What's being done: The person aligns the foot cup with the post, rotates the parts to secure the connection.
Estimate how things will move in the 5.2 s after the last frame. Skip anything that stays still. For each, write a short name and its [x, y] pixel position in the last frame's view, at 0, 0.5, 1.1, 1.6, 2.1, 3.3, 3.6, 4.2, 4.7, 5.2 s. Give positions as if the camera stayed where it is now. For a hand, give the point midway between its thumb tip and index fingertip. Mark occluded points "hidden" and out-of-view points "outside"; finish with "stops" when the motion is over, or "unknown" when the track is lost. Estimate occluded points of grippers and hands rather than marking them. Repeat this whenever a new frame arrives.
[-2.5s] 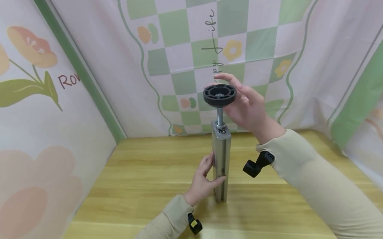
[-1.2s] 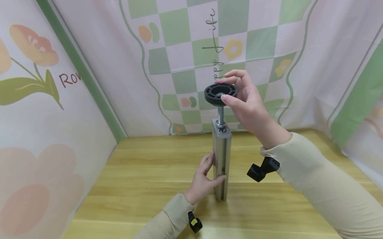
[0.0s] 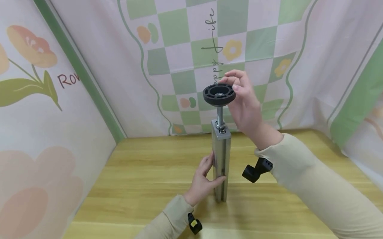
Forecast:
right hand: [237, 81] [232, 85] [231, 85] [230, 88] [224, 89] [233, 85] [233, 87] [237, 87] [238, 86] [235, 89]

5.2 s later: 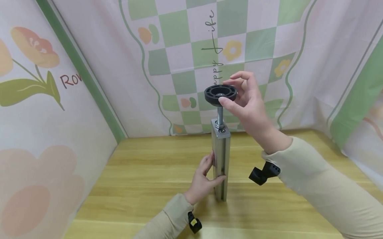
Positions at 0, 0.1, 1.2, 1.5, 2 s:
right hand: [234, 90] [233, 90] [230, 81] [229, 86] [233, 85]

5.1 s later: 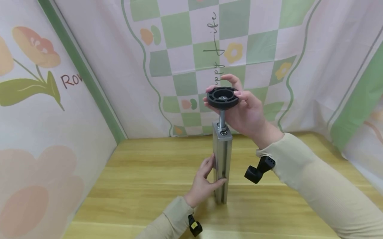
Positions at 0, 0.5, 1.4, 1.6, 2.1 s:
right hand: [235, 87] [236, 88] [228, 93] [231, 92] [232, 82]

